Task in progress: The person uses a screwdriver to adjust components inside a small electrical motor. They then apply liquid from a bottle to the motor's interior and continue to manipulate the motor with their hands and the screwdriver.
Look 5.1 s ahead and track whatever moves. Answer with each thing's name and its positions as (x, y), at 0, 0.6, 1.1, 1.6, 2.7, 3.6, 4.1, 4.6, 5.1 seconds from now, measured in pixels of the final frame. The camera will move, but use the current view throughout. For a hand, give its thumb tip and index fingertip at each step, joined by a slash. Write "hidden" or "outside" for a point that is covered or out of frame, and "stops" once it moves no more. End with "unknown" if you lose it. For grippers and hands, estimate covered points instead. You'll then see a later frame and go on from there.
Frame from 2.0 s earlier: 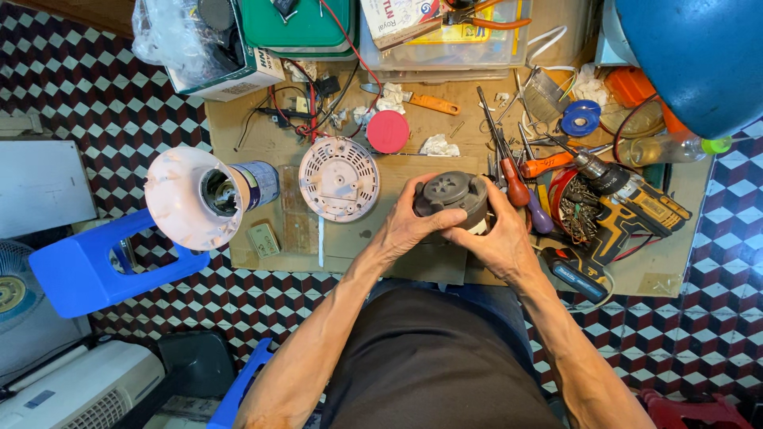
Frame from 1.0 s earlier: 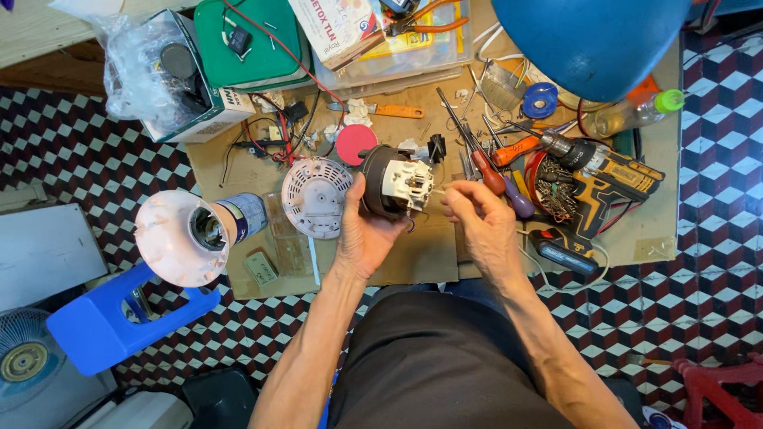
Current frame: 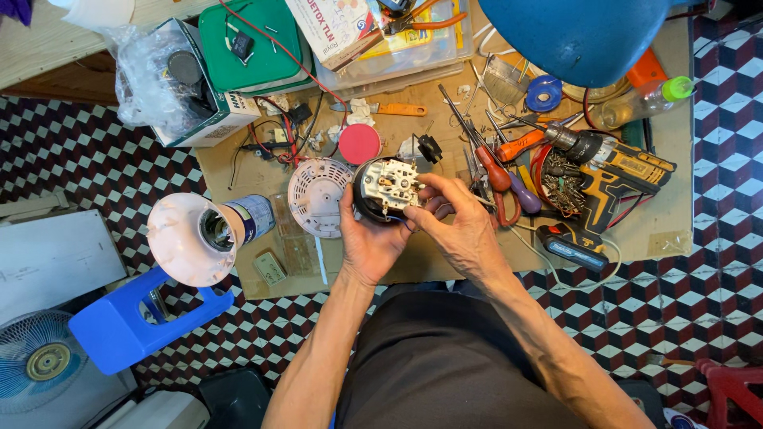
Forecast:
small electric motor with cord: (386, 189) (375, 175) (361, 142) (407, 193) (429, 209) (430, 218) (430, 218) (430, 218) (441, 200)
long red-handled screwdriver: (477, 142) (477, 142) (477, 142) (477, 142) (477, 142) (503, 168) (331, 214) (353, 203) (373, 179)
left hand: (346, 187)/(391, 173) (406, 193)/(359, 159) (388, 159)/(335, 130) (434, 212)/(394, 174) (426, 216)/(404, 200) (405, 208)/(384, 183) (378, 239)/(355, 234) (372, 224)/(376, 217) (394, 187)/(400, 186)
right hand: (413, 212)/(423, 180) (464, 211)/(466, 202) (428, 178)/(403, 197) (445, 125)/(428, 139) (458, 197)/(474, 179) (481, 180)/(505, 151) (289, 248)/(312, 224) (349, 212)/(367, 171) (441, 220)/(467, 173)

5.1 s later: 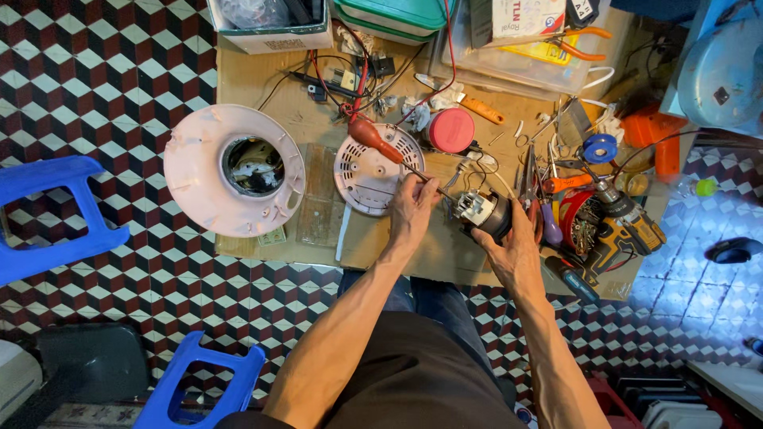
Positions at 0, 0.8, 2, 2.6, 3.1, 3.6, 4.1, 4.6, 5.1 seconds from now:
small electric motor with cord: (484, 214) (480, 210) (480, 207) (482, 206) (483, 206) (470, 218) (457, 230) (461, 227) (461, 224)
long red-handled screwdriver: (399, 161) (407, 148) (401, 148) (399, 153) (398, 153) (381, 154) (371, 169) (369, 176) (368, 176)
left hand: (431, 181)/(431, 181) (430, 167)/(436, 168) (426, 166)/(432, 163) (427, 169)/(432, 167) (429, 167)/(432, 167) (405, 176)/(417, 169) (391, 189)/(402, 172) (390, 196)/(401, 175) (328, 184)/(311, 180)
right hand: (477, 234)/(515, 198) (471, 228)/(512, 195) (471, 225)/(512, 193) (472, 224)/(513, 192) (476, 225)/(516, 192) (423, 183)/(433, 169) (398, 183)/(402, 178) (393, 187)/(399, 181) (389, 187)/(396, 182)

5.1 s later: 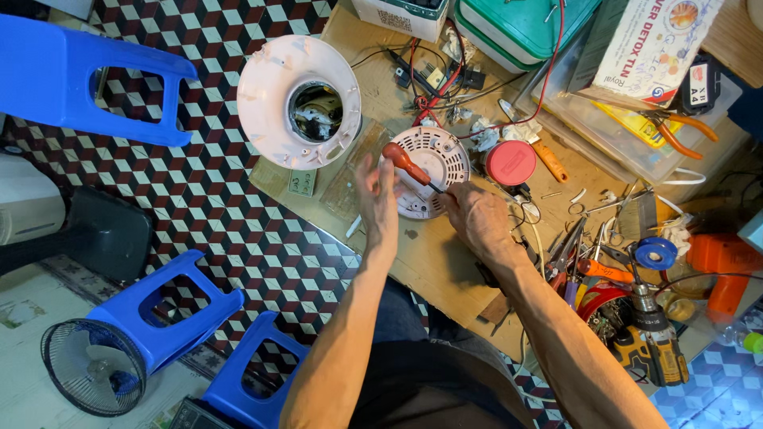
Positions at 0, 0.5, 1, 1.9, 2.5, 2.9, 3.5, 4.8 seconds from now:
small electric motor with cord: (491, 267) (507, 254) (502, 258) (509, 255) (515, 252) (515, 252) stops
long red-handled screwdriver: (428, 182) (437, 187) (427, 200) (428, 198) (430, 200) (431, 201) (430, 204) (438, 200)
left hand: (390, 171)/(377, 162) (411, 156)/(393, 138) (406, 168)/(383, 148) (400, 174)/(379, 152) (400, 179)/(377, 155) (401, 181)/(379, 156) (399, 183)/(380, 158) (404, 162)/(397, 157)
right hand: (442, 200)/(450, 199) (493, 270)/(540, 238) (494, 287)/(522, 231) (501, 284)/(519, 229) (506, 282)/(522, 227) (506, 282)/(522, 227) (505, 283)/(522, 228) (564, 269)/(546, 264)

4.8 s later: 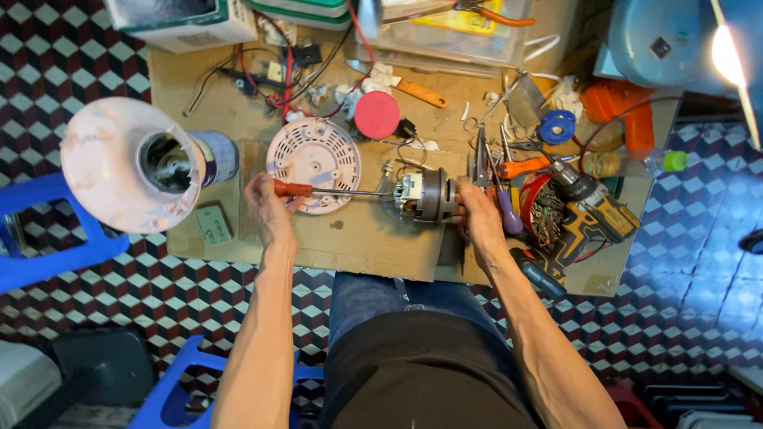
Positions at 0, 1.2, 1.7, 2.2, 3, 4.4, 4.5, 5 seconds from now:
small electric motor with cord: (426, 195) (428, 203) (428, 203) (425, 202) (429, 205) (417, 204) (412, 200) (411, 200)
long red-handled screwdriver: (324, 191) (308, 186) (298, 184) (297, 185) (300, 185) (305, 193) stops
left hand: (264, 176)/(263, 174) (255, 161)/(257, 174) (247, 162)/(253, 172) (246, 165)/(253, 170) (246, 166)/(252, 168) (249, 180)/(247, 182) stops
right hand: (465, 188)/(455, 191) (481, 204)/(452, 202) (469, 191)/(448, 199) (478, 197)/(452, 203) (460, 204)/(447, 207) (467, 196)/(443, 205) stops

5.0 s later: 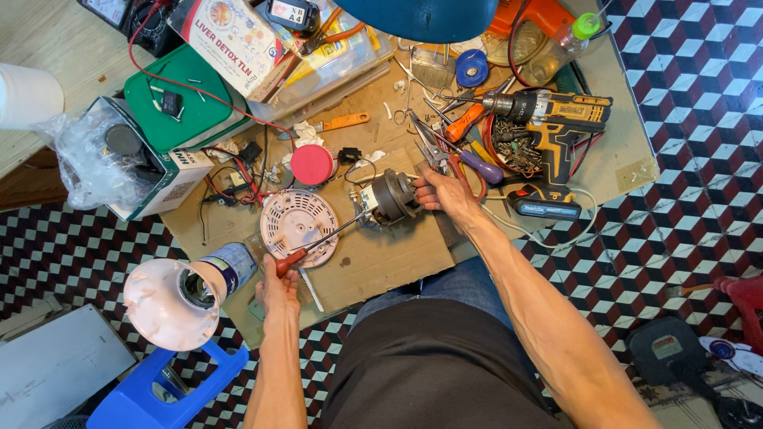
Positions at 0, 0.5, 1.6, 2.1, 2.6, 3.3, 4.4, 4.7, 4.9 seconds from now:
small electric motor with cord: (387, 199) (389, 199) (389, 199) (389, 199) (388, 200) (388, 202) (396, 213) (393, 219) (394, 219)
left hand: (266, 255)/(272, 266) (259, 261)/(267, 255) (260, 260)/(265, 253) (262, 258)/(267, 256) (264, 260)/(271, 260) (264, 260)/(280, 263) (264, 255)/(272, 266) (255, 264)/(267, 274) (252, 264)/(267, 270)
right hand: (428, 170)/(416, 185) (428, 171)/(416, 183) (405, 177)/(413, 187) (404, 178)/(413, 191) (402, 178)/(414, 194) (403, 177)/(417, 188) (416, 195)/(418, 195) (413, 208)/(417, 195) (414, 211)/(416, 194)

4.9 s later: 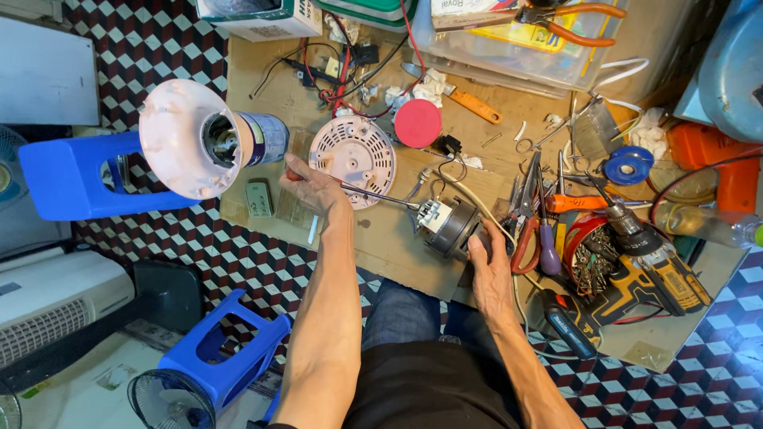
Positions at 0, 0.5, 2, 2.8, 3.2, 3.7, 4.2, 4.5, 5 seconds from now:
small electric motor with cord: (447, 225) (450, 226) (460, 224) (456, 230) (460, 229) (466, 232) (477, 229) (475, 222) (518, 247)
long red-handled screwdriver: (351, 188) (355, 195) (366, 208) (369, 227) (375, 248) (546, 309) (523, 389) (499, 343) (545, 352)
left hand: (289, 155)/(295, 166) (292, 164)/(300, 172) (289, 183)/(313, 190) (303, 204)/(317, 204) (317, 244)/(323, 245) (456, 254)/(472, 258) (484, 256)/(523, 220) (491, 237)/(488, 185) (536, 251)/(528, 201)
right hand: (474, 238)/(485, 219) (478, 233)/(486, 213) (488, 224)/(497, 206) (487, 215)/(487, 205) (492, 215)/(494, 204) (502, 291)/(508, 265) (504, 388)/(508, 370) (472, 363)/(484, 347) (504, 370)/(513, 356)

